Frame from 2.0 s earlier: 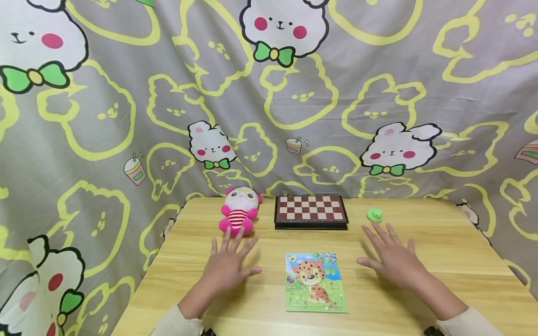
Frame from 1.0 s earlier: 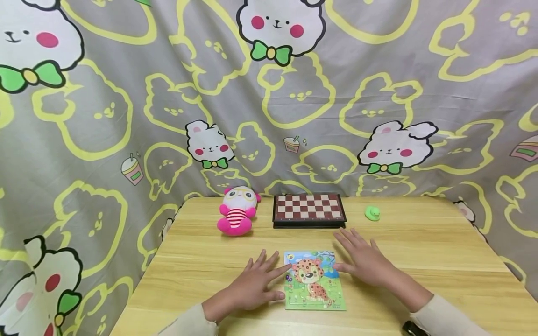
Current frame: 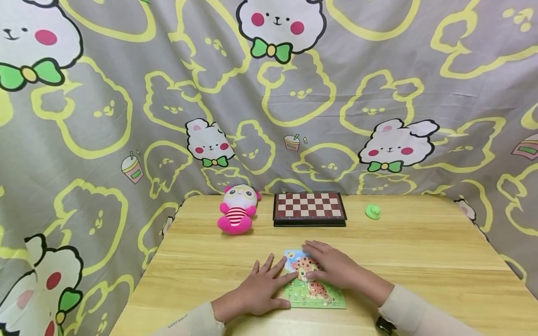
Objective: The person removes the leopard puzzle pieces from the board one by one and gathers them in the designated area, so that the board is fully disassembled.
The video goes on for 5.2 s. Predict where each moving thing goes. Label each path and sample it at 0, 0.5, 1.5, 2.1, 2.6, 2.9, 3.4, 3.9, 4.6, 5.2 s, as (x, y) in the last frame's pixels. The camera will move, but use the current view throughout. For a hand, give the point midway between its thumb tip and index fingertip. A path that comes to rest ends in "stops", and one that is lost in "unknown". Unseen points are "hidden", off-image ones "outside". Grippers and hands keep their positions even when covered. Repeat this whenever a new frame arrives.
right hand: (304, 262) (300, 264) (296, 264) (294, 266) (295, 267) (294, 267) (295, 266) (298, 263) (297, 258) (295, 256)

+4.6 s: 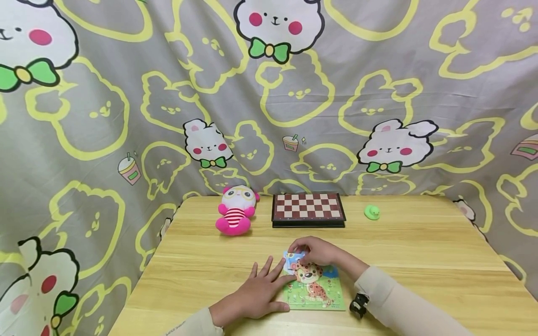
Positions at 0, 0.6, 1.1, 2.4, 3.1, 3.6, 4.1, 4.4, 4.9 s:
puzzle corner piece with sun and leopard ear: (293, 259) (293, 260) (298, 259) (329, 251) (342, 249) stops
right hand: (295, 259) (294, 258) (298, 253) (327, 246) (340, 244) stops

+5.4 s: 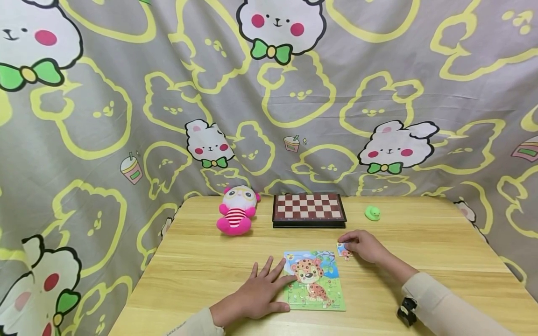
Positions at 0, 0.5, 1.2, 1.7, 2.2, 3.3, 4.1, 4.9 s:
right hand: (344, 246) (343, 246) (341, 246) (331, 249) (318, 253) (302, 265) (302, 269) (305, 264)

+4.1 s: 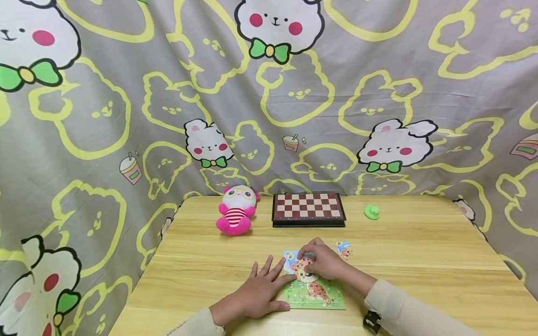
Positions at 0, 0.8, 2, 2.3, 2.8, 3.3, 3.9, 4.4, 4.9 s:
puzzle piece with spotted leopard forehead: (308, 260) (308, 260) (308, 260) (307, 260) (307, 260) (308, 260) (307, 258) (315, 256) (326, 253)
right hand: (302, 268) (304, 263) (305, 258) (306, 258) (305, 258) (305, 255) (306, 252) (313, 250) (325, 247)

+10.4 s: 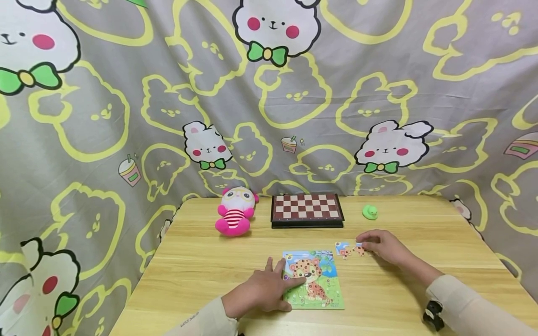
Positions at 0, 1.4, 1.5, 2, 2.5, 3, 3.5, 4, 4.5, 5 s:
right hand: (362, 245) (346, 251) (344, 252) (332, 259) (324, 266) (320, 271) stops

